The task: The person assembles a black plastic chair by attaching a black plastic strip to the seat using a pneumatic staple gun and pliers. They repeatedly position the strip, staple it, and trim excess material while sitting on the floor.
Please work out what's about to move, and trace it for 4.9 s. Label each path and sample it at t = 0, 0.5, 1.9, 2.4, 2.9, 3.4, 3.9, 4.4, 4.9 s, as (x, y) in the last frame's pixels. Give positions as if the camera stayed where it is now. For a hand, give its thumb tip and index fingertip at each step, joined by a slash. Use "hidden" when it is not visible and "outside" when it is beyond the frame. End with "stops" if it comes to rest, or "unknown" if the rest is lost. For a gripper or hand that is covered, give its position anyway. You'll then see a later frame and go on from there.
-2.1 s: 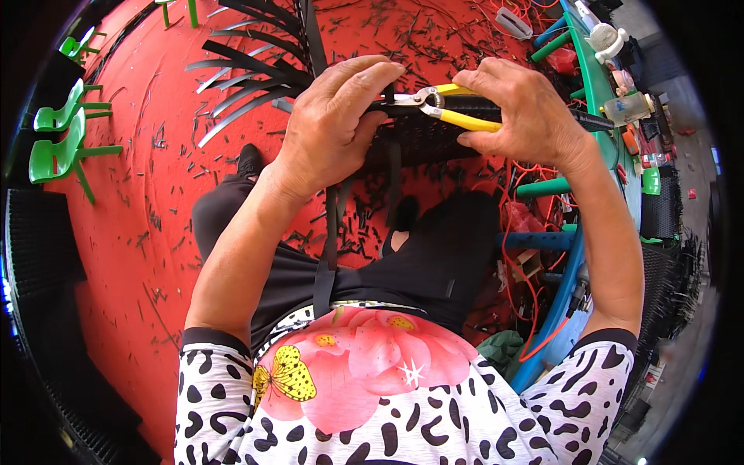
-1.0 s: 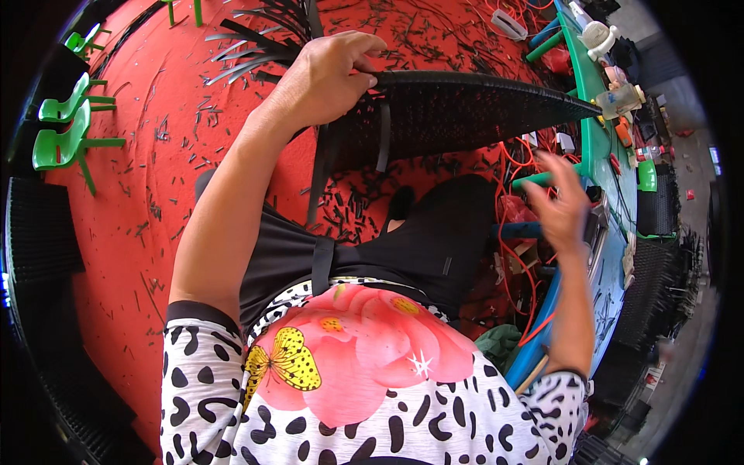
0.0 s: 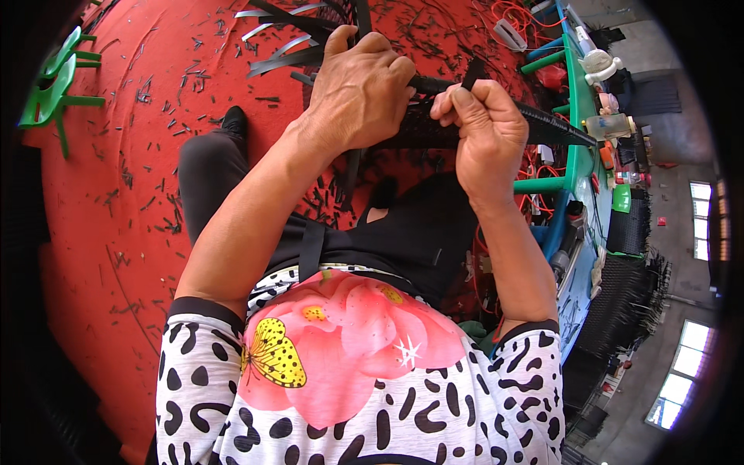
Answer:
black woven plastic chair: (428, 114) (448, 123) (450, 120) (449, 114) (431, 112) (431, 122) (449, 127) (457, 128) (456, 112)
black plastic strip: (472, 74) (432, 63) (409, 64) (411, 67) (429, 84) (423, 87) (409, 81) hidden hidden
left hand: (404, 90)/(403, 74) (412, 105)/(405, 85) (394, 94)/(418, 79) (400, 100)/(428, 77) (397, 92)/(421, 66) (392, 98)/(412, 70) (410, 121)/(421, 93) (387, 87)/(401, 69) (394, 69)/(401, 53)
right hand: (456, 84)/(450, 97) (426, 34)/(434, 52) (414, 60)/(401, 57) (406, 78)/(388, 73) (428, 103)/(433, 83) (428, 87)/(430, 78) (407, 92)/(410, 96) (510, 145)/(517, 141) (575, 248)/(576, 254)

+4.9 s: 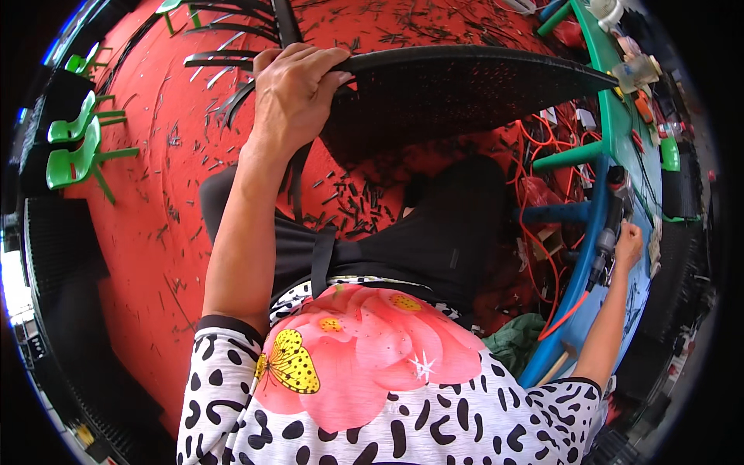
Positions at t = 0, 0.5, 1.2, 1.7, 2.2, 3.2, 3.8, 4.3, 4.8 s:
black woven plastic chair: (424, 95) (420, 96) (425, 98) (396, 108) (379, 123) (413, 109) (463, 100) (439, 92) (413, 77)
yellow-handled pliers: (606, 317) (606, 317) (606, 317) (606, 317) (606, 317) (606, 317) (606, 317) (596, 324) (630, 183)
gray pneumatic staple gun: (611, 215) (614, 207) (616, 208) (493, 130) (495, 135) (523, 276) (663, 255) (596, 242) (596, 242)
left hand: (342, 74)/(343, 56) (340, 76)/(341, 55) (343, 85)/(346, 65) (359, 99)/(345, 31) (361, 102)/(345, 32) (351, 91)/(341, 30) (303, 68)/(309, 56) (292, 44)/(297, 27) (332, 59)/outside
right hand: (624, 220)/(627, 227) (606, 209)/(614, 217) (608, 218)/(611, 225) (538, 250)/(519, 155) (471, 258)/(472, 225) (633, 210)/(626, 197) (595, 209)/(611, 218) (589, 327)/(609, 307) (623, 185)/(629, 167)

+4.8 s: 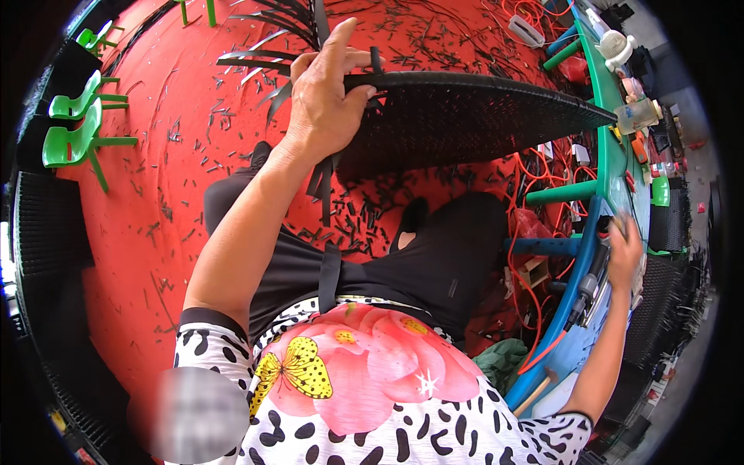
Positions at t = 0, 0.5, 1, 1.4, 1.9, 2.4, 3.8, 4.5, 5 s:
black woven plastic chair: (442, 119) (404, 125) (405, 134) (435, 139) (431, 154) (500, 155) (424, 177) (436, 159) (443, 165)
yellow-handled pliers: (620, 227) (425, 89) (434, 98) (526, 216) (567, 301) (580, 341) stops
black plastic strip: hidden hidden hidden hidden hidden (407, 119) (443, 104) (404, 116) (405, 112)
left hand: (366, 87)/(356, 22) (366, 106)/(360, 35) (367, 117)/(362, 45) (377, 79)/(369, 48) (348, 123)/(376, 90) (373, 117)/(419, 86) (400, 166)/(396, 155) (394, 161)/(416, 138) (394, 159)/(404, 134)
right hand: (613, 227)/(620, 210) (430, 116)/(458, 82) (443, 112)/(466, 84) (602, 293)/(609, 306) (485, 151)/(490, 124) (378, 122)/(383, 104) (427, 131)/(437, 161) (385, 100)/(402, 114) (417, 110)/(394, 101)

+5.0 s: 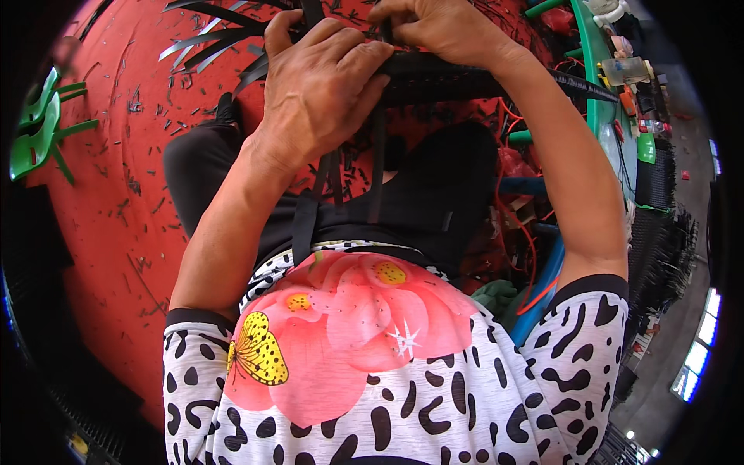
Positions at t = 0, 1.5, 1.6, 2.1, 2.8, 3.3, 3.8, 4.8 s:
black woven plastic chair: (436, 81) (391, 82) (389, 82) (396, 80) (405, 58) (422, 66) (417, 73) (405, 76)
black plastic strip: (386, 30) (390, 59) (382, 54) (410, 52) (378, 21) hidden hidden hidden
left hand: (376, 76)/(388, 46) (355, 77)/(386, 42) (354, 73)/(381, 36) (363, 78)/(373, 47) (370, 55)/(369, 26) (371, 64)/(379, 31) (364, 45)/(365, 17) (363, 42)/(358, 17)
right hand: (400, 28)/(372, 20) (404, 61)/(394, 37) (381, 66)/(388, 53) (398, 55)/(406, 47) (372, 0)/(378, 5) (359, 14)/(367, 21) (390, 40)/(413, 8) (398, 36)/(417, 11)

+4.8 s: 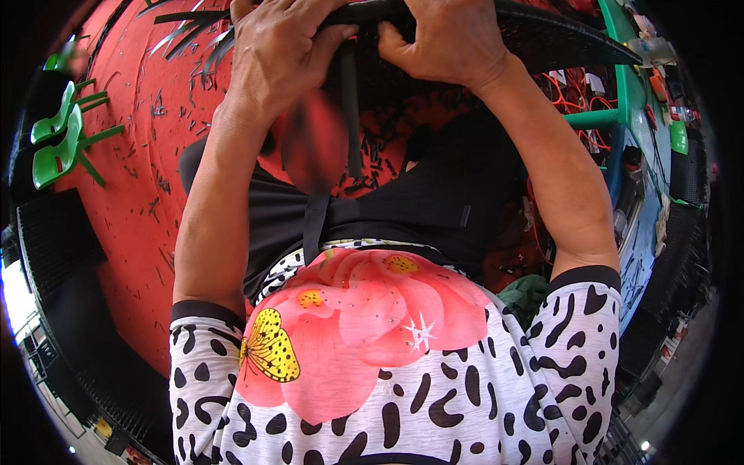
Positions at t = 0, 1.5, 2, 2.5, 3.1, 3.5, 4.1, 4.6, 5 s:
black woven plastic chair: (401, 64) (391, 67) (390, 67) (393, 70) (398, 71) (436, 64) (446, 48) (476, 42) (470, 42)
gray pneumatic staple gun: (625, 198) (625, 198) (625, 198) (625, 198) (625, 198) (625, 198) (625, 198) (653, 210) (636, 198)
left hand: (349, 33)/(339, 8) (354, 32)/(343, 9) (347, 25)/(338, 3) (351, 28)/(341, 5) (353, 40)/(346, 19) (352, 43)/(347, 20) (322, 4)/outside (320, 8)/outside (320, 14)/outside
right hand: (388, 22)/outside (415, 35)/(425, 9) (386, 29)/outside (391, 26)/outside (396, 41)/(407, 1) (465, 41)/outside (516, 115)/(530, 102) (626, 173)/(645, 182) (610, 177)/(622, 192)

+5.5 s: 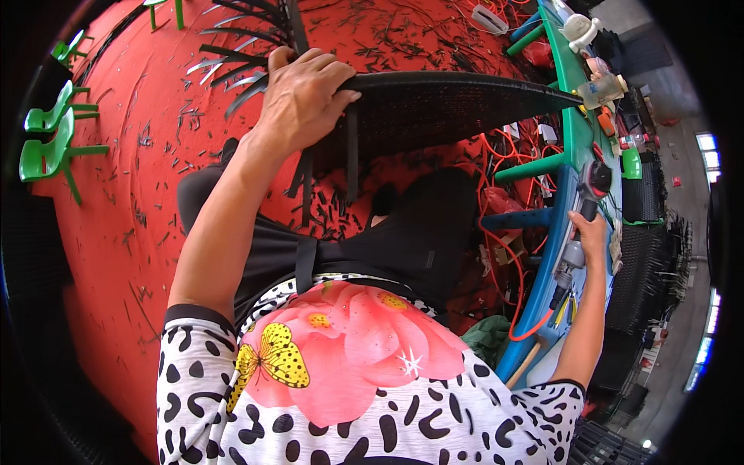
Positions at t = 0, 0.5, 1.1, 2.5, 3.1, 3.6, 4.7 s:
black woven plastic chair: (424, 110) (393, 122) (379, 127) (436, 116) (415, 107) (405, 105) (404, 113)
yellow-handled pliers: (567, 306) (567, 306) (567, 306) hidden (562, 318) (535, 148) (586, 193)
gray pneumatic staple gun: (587, 209) (476, 138) (378, 133) (582, 228) (574, 249) stops
left hand: (351, 93)/(348, 74) (354, 103)/(359, 82) (368, 107)/(369, 89) (306, 88)/(314, 70) (309, 79)/(323, 43) (331, 92)/(322, 23) (341, 112)/(338, 35)
right hand: (571, 212)/(577, 219) (502, 224)/(501, 208) (474, 210)/(478, 203) (565, 221)/(581, 224) (558, 317)/(568, 310) (526, 161)/(544, 130) (579, 195)/(586, 197)

